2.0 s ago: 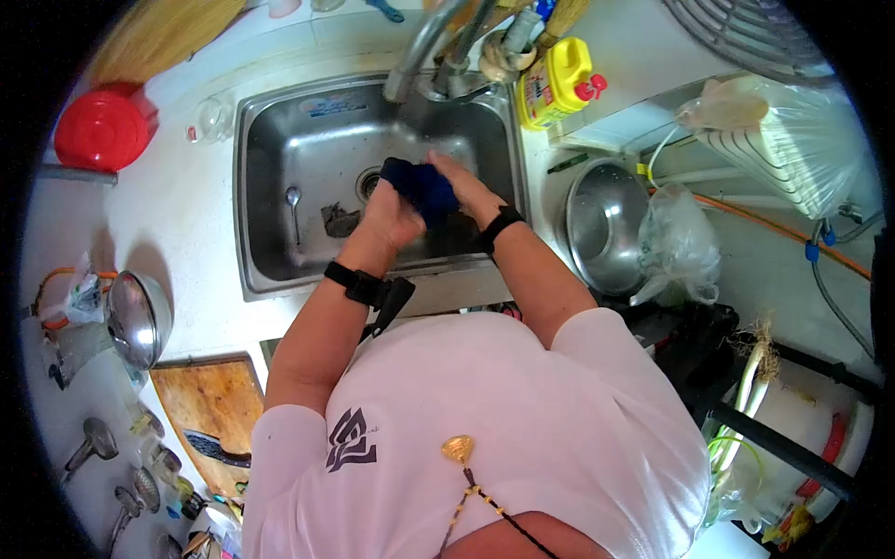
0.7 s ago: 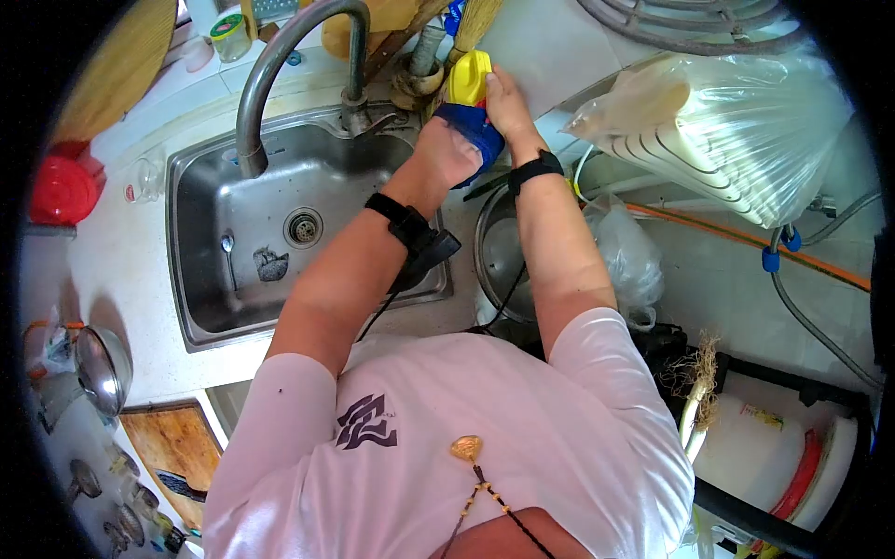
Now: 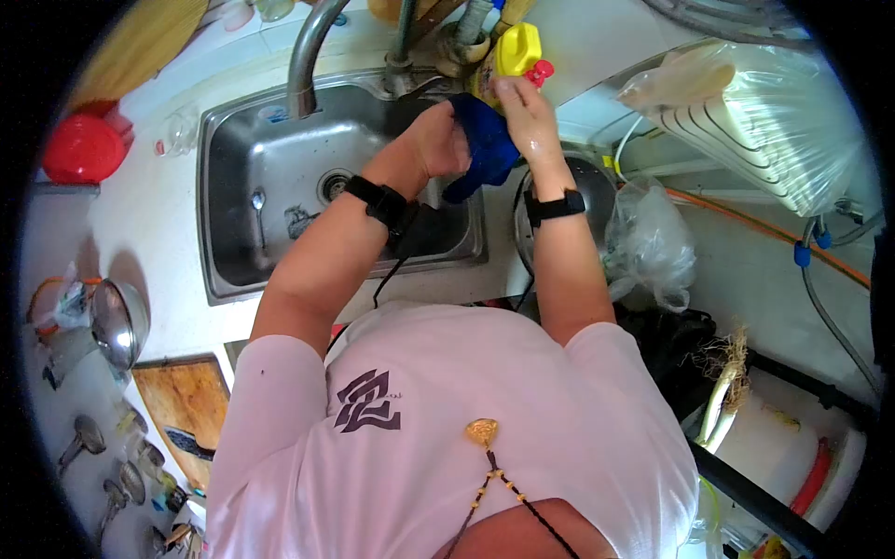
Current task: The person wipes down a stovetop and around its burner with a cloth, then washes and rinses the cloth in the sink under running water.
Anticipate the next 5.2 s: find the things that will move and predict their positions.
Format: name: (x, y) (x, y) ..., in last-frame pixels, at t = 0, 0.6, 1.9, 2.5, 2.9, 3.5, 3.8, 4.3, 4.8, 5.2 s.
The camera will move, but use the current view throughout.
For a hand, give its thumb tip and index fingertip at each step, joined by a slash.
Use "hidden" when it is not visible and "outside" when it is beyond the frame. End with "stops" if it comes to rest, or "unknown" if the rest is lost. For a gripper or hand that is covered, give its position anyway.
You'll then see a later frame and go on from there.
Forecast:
blue cloth: (482, 144) (397, 187) (335, 190) (334, 185) (358, 205) (362, 206) (345, 197) (385, 191) (365, 208) (349, 223)
left hand: (470, 102)/(493, 109) (359, 158)/(389, 182) (364, 182)/(357, 180) (333, 164)/(350, 164) (325, 164)/(354, 162) (347, 201)/(349, 195) (313, 183)/(329, 184) (330, 178)/(344, 175) (336, 177)/(351, 174) (328, 177)/(349, 177)
right hand: (499, 85)/(495, 85) (392, 121)/(404, 133) (322, 188)/(338, 184) (321, 177)/(337, 179) (340, 154)/(353, 155) (361, 157)/(363, 157) (350, 163)/(356, 160) (310, 194)/(325, 189) (305, 197)/(321, 191) (319, 174)/(338, 174)

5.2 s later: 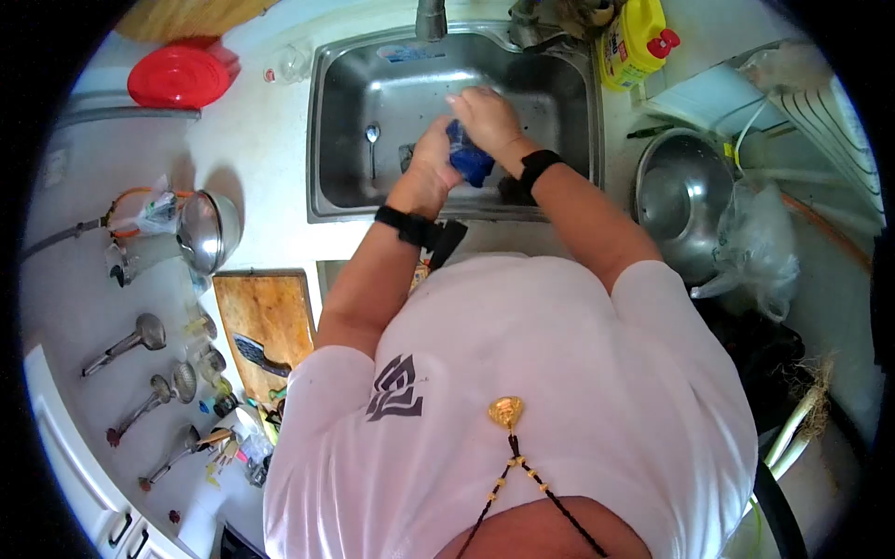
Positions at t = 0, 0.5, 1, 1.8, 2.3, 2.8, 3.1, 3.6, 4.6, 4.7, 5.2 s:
blue cloth: (468, 157) (463, 145) (409, 135) (435, 161) (446, 157) (454, 141) (433, 138) (421, 143) (444, 150) stops
left hand: (451, 110)/(472, 113) (433, 120)/(438, 120) (391, 108)/(405, 113) (419, 109)/(433, 111) (424, 108)/(441, 112) (446, 143)/(442, 133) (402, 124)/(401, 121) (399, 112)/(414, 114) (420, 112)/(440, 114) (422, 107)/(440, 109) (424, 100)/(434, 100)
right hand: (443, 103)/(462, 107) (454, 110)/(456, 108) (414, 146)/(421, 129) (403, 116)/(419, 116) (422, 99)/(438, 107) (432, 90)/(443, 101) (450, 144)/(448, 134) (433, 135)/(431, 114) (414, 113)/(429, 121) (424, 100)/(433, 107) (464, 116)/(447, 116)

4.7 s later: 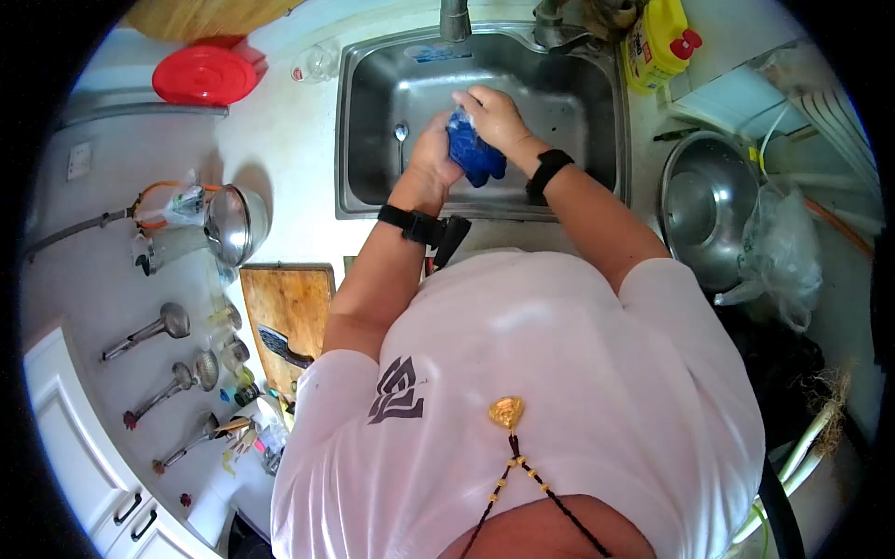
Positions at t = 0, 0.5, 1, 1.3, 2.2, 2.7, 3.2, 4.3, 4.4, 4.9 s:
blue cloth: (474, 151) (475, 144) (489, 128) (457, 139) (478, 127) (489, 122) (458, 121) (445, 126) (440, 144) (444, 124)
left hand: (449, 107)/(467, 109) (451, 100)/(461, 100) (459, 167)/(458, 151) (429, 121)/(439, 119) (456, 112)/(467, 111) (454, 107)/(462, 106) (444, 91)/(458, 95) (436, 102)/(461, 102) stops
right hand: (451, 100)/(460, 107) (490, 117)/(474, 116) (498, 84)/(504, 80) (493, 138)/(491, 105) (436, 111)/(449, 114) (432, 105)/(446, 112) (460, 126)/(469, 115) (440, 103)/(452, 96) (434, 117)/(445, 110) (443, 98)/(460, 98)

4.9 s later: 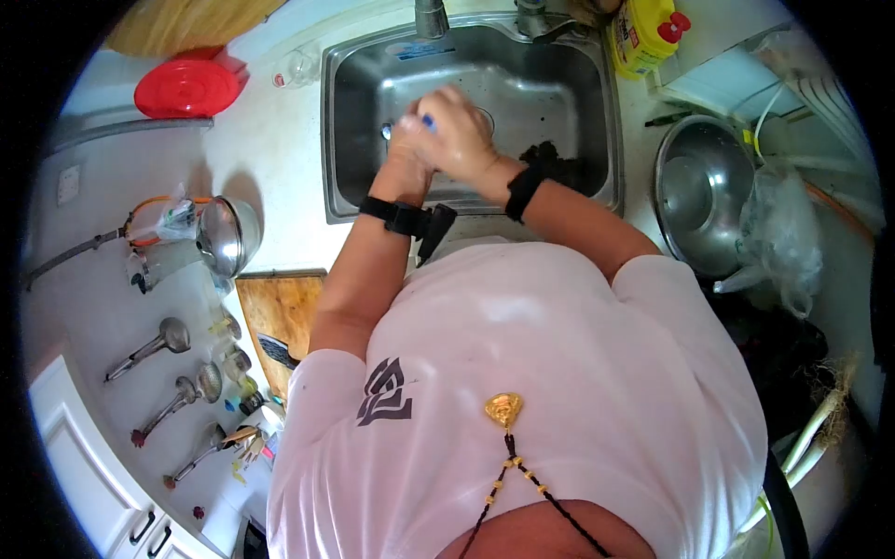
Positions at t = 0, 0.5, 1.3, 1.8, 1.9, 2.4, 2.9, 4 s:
blue cloth: (428, 122) (436, 122) (460, 116) (455, 110) (456, 110) (444, 119) (453, 117) (438, 122)
left hand: (421, 103)/(441, 101) (421, 87)/(445, 88) (443, 88)/(452, 86) (430, 74)/(440, 81) (431, 74)/(440, 80) (417, 94)/(424, 94) (360, 102)/(365, 99) (431, 117)/(427, 110)
right hand: (425, 96)/(443, 95) (419, 110)/(426, 93) (438, 73)/(435, 87) (431, 68)/(425, 78) (430, 69)/(425, 79) (460, 99)/(452, 95) (543, 71)/(538, 62) (467, 85)/(468, 85)

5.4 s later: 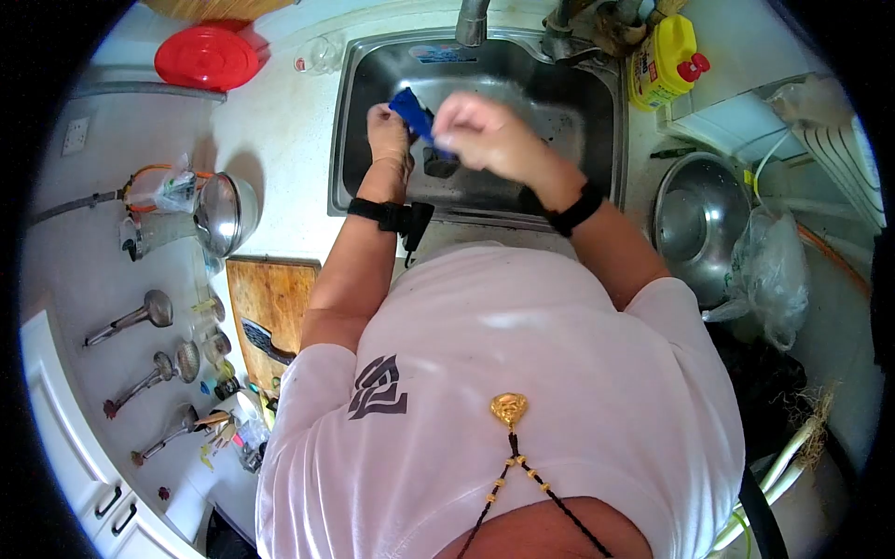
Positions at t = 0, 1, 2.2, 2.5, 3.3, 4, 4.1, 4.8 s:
blue cloth: (415, 116) (485, 162) (488, 130) (461, 115) (466, 118) (462, 92) (462, 93) (472, 134)
left hand: (398, 101)/(404, 103) (426, 122)/(429, 132) (467, 96)/(501, 109) (452, 88)/(492, 99) (459, 93)/(464, 97) (447, 72)/(458, 79) (447, 74)/(458, 79) (457, 119)/(463, 120)
right hand: (443, 137)/(442, 133) (506, 173)/(500, 163) (493, 108)/(488, 98) (473, 110)/(462, 97) (469, 72)/(461, 91) (587, 60)/(595, 44) (587, 63)/(595, 49) (480, 126)/(486, 120)

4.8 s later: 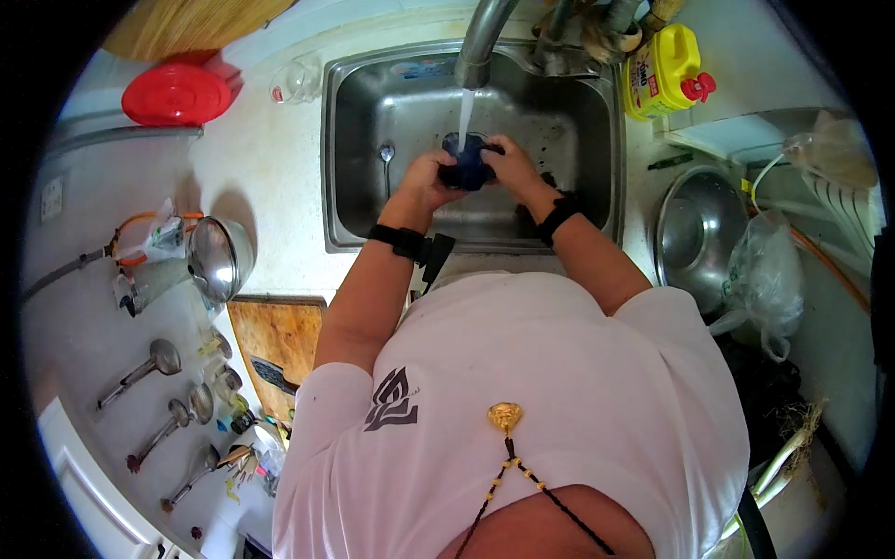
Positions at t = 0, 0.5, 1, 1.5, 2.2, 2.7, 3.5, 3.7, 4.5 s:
left hand: (453, 149)/(458, 147) (453, 142)/(454, 143) (461, 150)/(456, 137) (421, 151)/(418, 142) (435, 163)/(429, 155) (449, 147)/(444, 135) (423, 144)/(416, 136) (436, 142)/(430, 129) (456, 161)/(454, 161)
right hand: (477, 153)/(482, 143) (466, 158)/(470, 153) (485, 138)/(480, 140) (487, 142)/(490, 134) (478, 139)/(481, 133) (466, 144)/(469, 137) (500, 129)/(507, 123) (489, 141)/(495, 134) (479, 123)/(463, 125)

